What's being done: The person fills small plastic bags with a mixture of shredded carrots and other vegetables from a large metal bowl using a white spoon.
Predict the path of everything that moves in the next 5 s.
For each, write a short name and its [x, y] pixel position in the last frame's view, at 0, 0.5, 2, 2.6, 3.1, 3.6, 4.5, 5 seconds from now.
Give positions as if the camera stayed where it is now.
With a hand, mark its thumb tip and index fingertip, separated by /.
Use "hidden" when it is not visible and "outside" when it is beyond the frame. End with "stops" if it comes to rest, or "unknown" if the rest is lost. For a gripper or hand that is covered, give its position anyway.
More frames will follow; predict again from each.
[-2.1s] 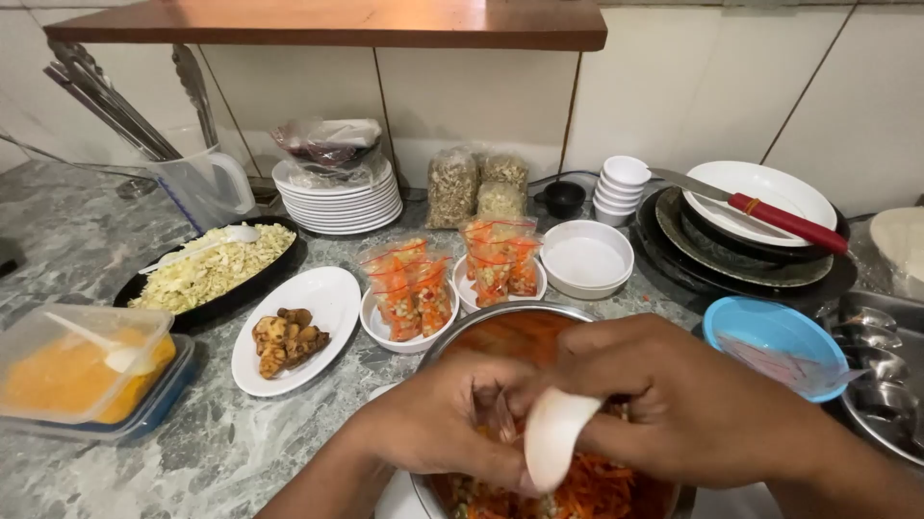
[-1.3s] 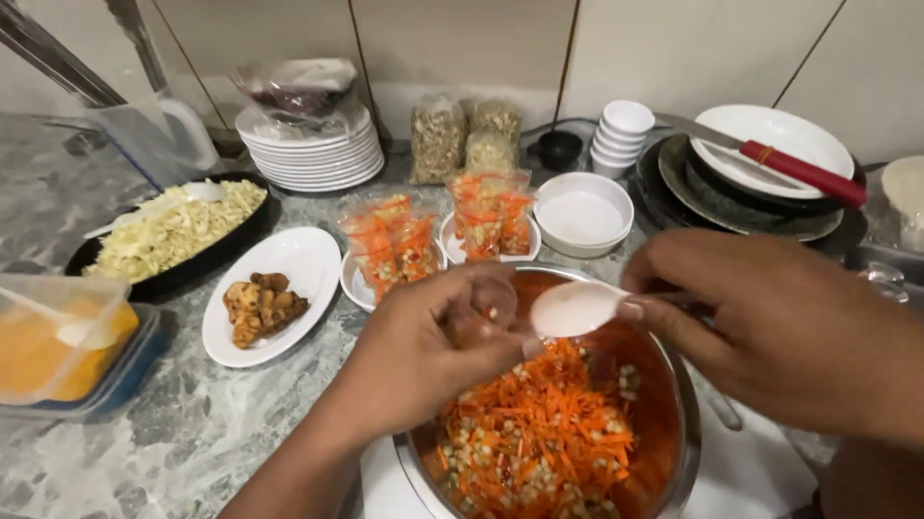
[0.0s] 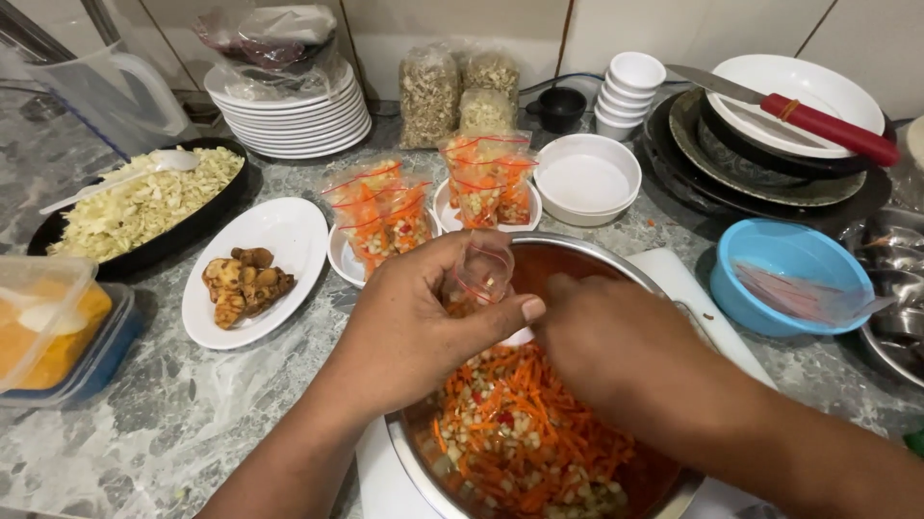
white plastic spoon: [517, 337] [500, 425] [544, 306] [543, 305] [541, 312] [548, 316] [556, 306] [558, 301]
small clear zip bag: [478, 275] [479, 277] [526, 331] [522, 336] [527, 333] [528, 334] [531, 331] [531, 325]
left hand: [534, 303]/[490, 304] [534, 307]/[492, 307] [531, 363]/[553, 271] [525, 364]/[540, 256] [538, 356]/[541, 258] [545, 354]/[540, 258] [542, 356]/[542, 255] [553, 352]/[541, 255]
right hand: [553, 324]/[562, 330] [535, 408]/[569, 420] [546, 309]/[591, 316] [540, 301]/[598, 317] [560, 320]/[580, 314] [559, 333]/[582, 311] [542, 306]/[627, 316] [573, 290]/[654, 320]

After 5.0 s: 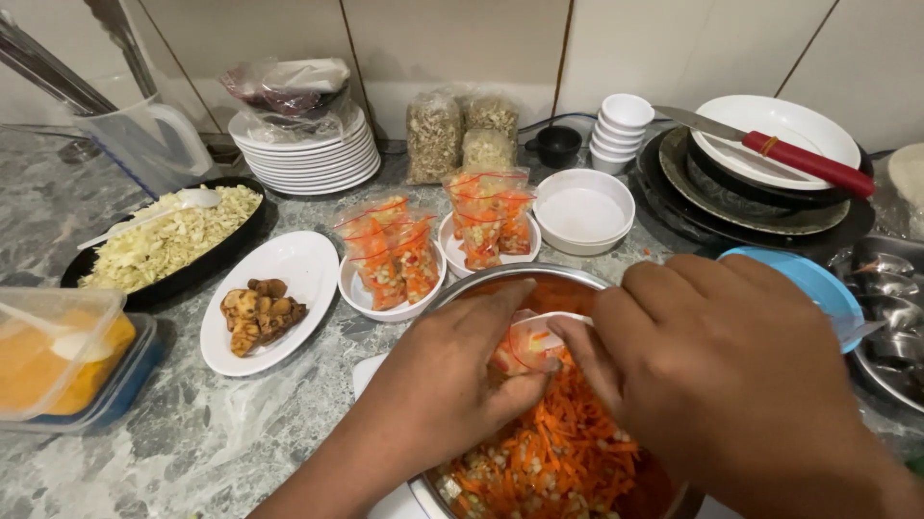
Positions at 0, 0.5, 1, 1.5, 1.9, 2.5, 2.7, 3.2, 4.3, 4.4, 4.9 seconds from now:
white plastic spoon: [546, 326] [545, 325] [540, 339] [562, 325] [530, 375] [499, 362] [482, 435] [544, 375] [566, 443] [554, 388] [576, 399]
small clear zip bag: [524, 349] [516, 355] [518, 360] [518, 354] [477, 308] [465, 287] [459, 286] [464, 288] [473, 295] stops
left hand: [544, 374]/[532, 283] [540, 381]/[538, 291] [536, 379]/[541, 293] [551, 377]/[540, 290] [521, 329]/[514, 261] [511, 293]/[496, 255] [502, 288]/[492, 259] [507, 290]/[494, 257] [516, 304]/[503, 266] stops
right hand: [559, 316]/[634, 343] [511, 354]/[636, 333] [536, 351]/[618, 339] [636, 350]/[628, 318] [608, 387]/[592, 379] [540, 383]/[491, 367] [560, 431]/[527, 444] [645, 406]/[624, 411] [638, 444]/[614, 457] [634, 416]/[613, 406] [650, 403]/[633, 404]

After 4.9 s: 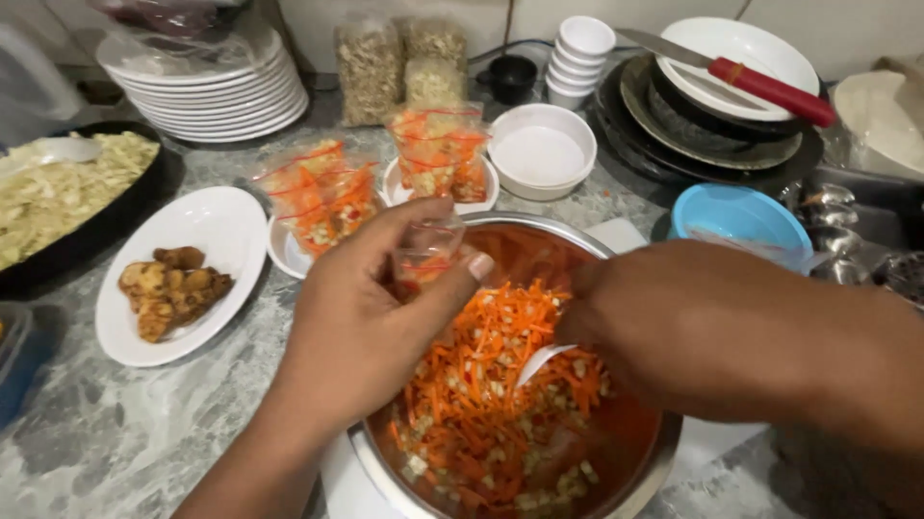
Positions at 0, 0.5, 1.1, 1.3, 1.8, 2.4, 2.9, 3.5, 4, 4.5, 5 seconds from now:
white plastic spoon: [541, 360] [579, 371] [618, 408] [615, 400] [496, 381] [474, 411] [504, 382] [518, 442] [531, 413] [549, 329] [501, 338]
small clear zip bag: [426, 255] [376, 283] [386, 280] [386, 286] [396, 279] [396, 266] [403, 269] [410, 272] [420, 279] [477, 340] [484, 355]
left hand: [478, 263]/[459, 212] [435, 278]/[409, 218] [437, 290]/[422, 219] [434, 293]/[420, 224] [451, 289]/[430, 222] [446, 267]/[432, 219] [455, 268]/[442, 223] [462, 275]/[447, 227] [473, 294]/[452, 221] [495, 369]/[500, 325] [501, 381]/[508, 331]
right hand: [620, 358]/[600, 360] [640, 351]/[688, 373] [688, 384]/[643, 374] [682, 370]/[643, 376] [592, 369]/[588, 390] [532, 428]/[519, 417] [583, 398]/[554, 382] [587, 455]/[555, 449] [607, 370]/[550, 395] [644, 298]/[570, 296] [526, 338]/[559, 344]

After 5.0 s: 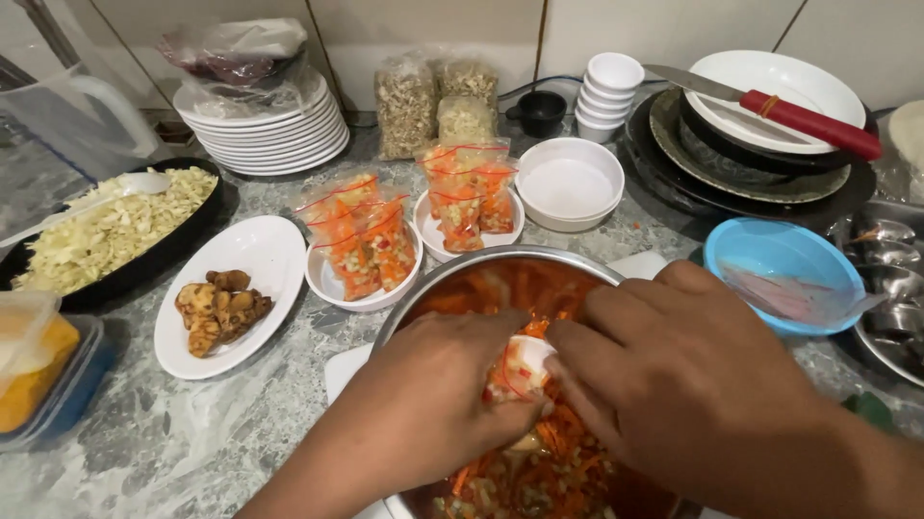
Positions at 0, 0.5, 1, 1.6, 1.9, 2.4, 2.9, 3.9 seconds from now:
white plastic spoon: [528, 362] [538, 361] [553, 352] [552, 345] [557, 341] [555, 350] [564, 339] [619, 433]
left hand: [528, 405]/[536, 354] [539, 406]/[534, 353] [531, 406]/[535, 366] [539, 405]/[555, 312] [540, 399]/[542, 314] [544, 401]/[553, 324] [543, 409]/[556, 311] [548, 422]/[576, 331]
right hand: [553, 362]/[587, 371] [547, 369]/[592, 373] [506, 346]/[619, 359] [569, 335]/[642, 349] [569, 340]/[650, 344] [560, 377]/[630, 337] [543, 379]/[661, 336] [569, 379]/[519, 348]

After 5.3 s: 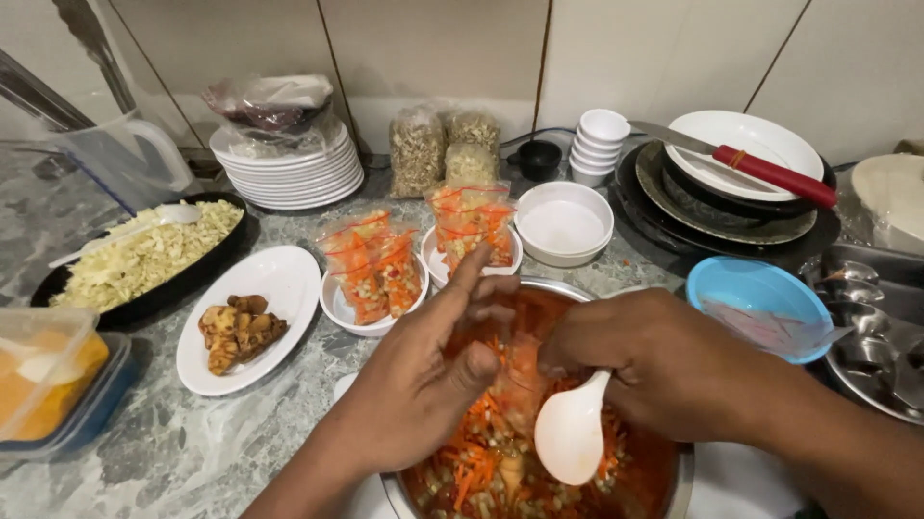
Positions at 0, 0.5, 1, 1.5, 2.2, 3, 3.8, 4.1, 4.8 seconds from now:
white plastic spoon: [572, 431] [613, 419] [664, 420] [598, 437] [511, 411] [509, 481] [583, 440] [588, 370] [542, 361]
small clear zip bag: [518, 378] [524, 369] [552, 350] [502, 362] [446, 316] [470, 332] [501, 361] [515, 376] [522, 386]
left hand: [487, 358]/[484, 242] [540, 417]/[527, 287] [561, 452]/[501, 253] [543, 404]/[530, 342] [488, 317]/[480, 273] [512, 356]/[514, 303] [528, 396]/[522, 343] [539, 410]/[536, 336] [530, 411]/[538, 346]
right hand: [617, 371]/[551, 376] [570, 391]/[537, 356] [587, 343]/[581, 339] [527, 400]/[521, 369] [547, 408]/[579, 415] [550, 476]/[558, 477] [639, 406]/[635, 414] [646, 349]/[637, 353] [547, 369]/[627, 393]

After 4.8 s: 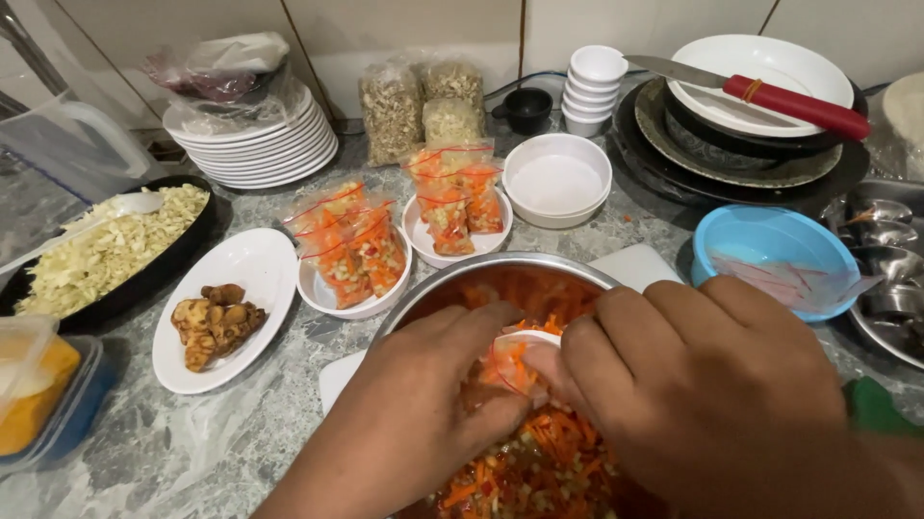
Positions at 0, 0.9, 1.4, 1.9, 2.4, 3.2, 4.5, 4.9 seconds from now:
white plastic spoon: [525, 345] [534, 361] [553, 335] [512, 420] [485, 424] [517, 323] [513, 372] [507, 425]
small clear zip bag: [507, 371] [512, 392] [507, 379] [448, 309] stops
left hand: [516, 399]/[523, 324] [521, 424]/[532, 335] [536, 410]/[537, 320] [493, 325]/[491, 294] [485, 311]/[479, 275] [487, 314]/[476, 282] [487, 321]/[481, 283] [486, 320]/[476, 292]
right hand: [531, 353]/[623, 375] [522, 368]/[623, 366] [593, 345]/[632, 319] [586, 427]/[568, 421] [591, 441]/[534, 419] [583, 362]/[539, 328] [596, 392]/[574, 380] [597, 461]/[554, 432]

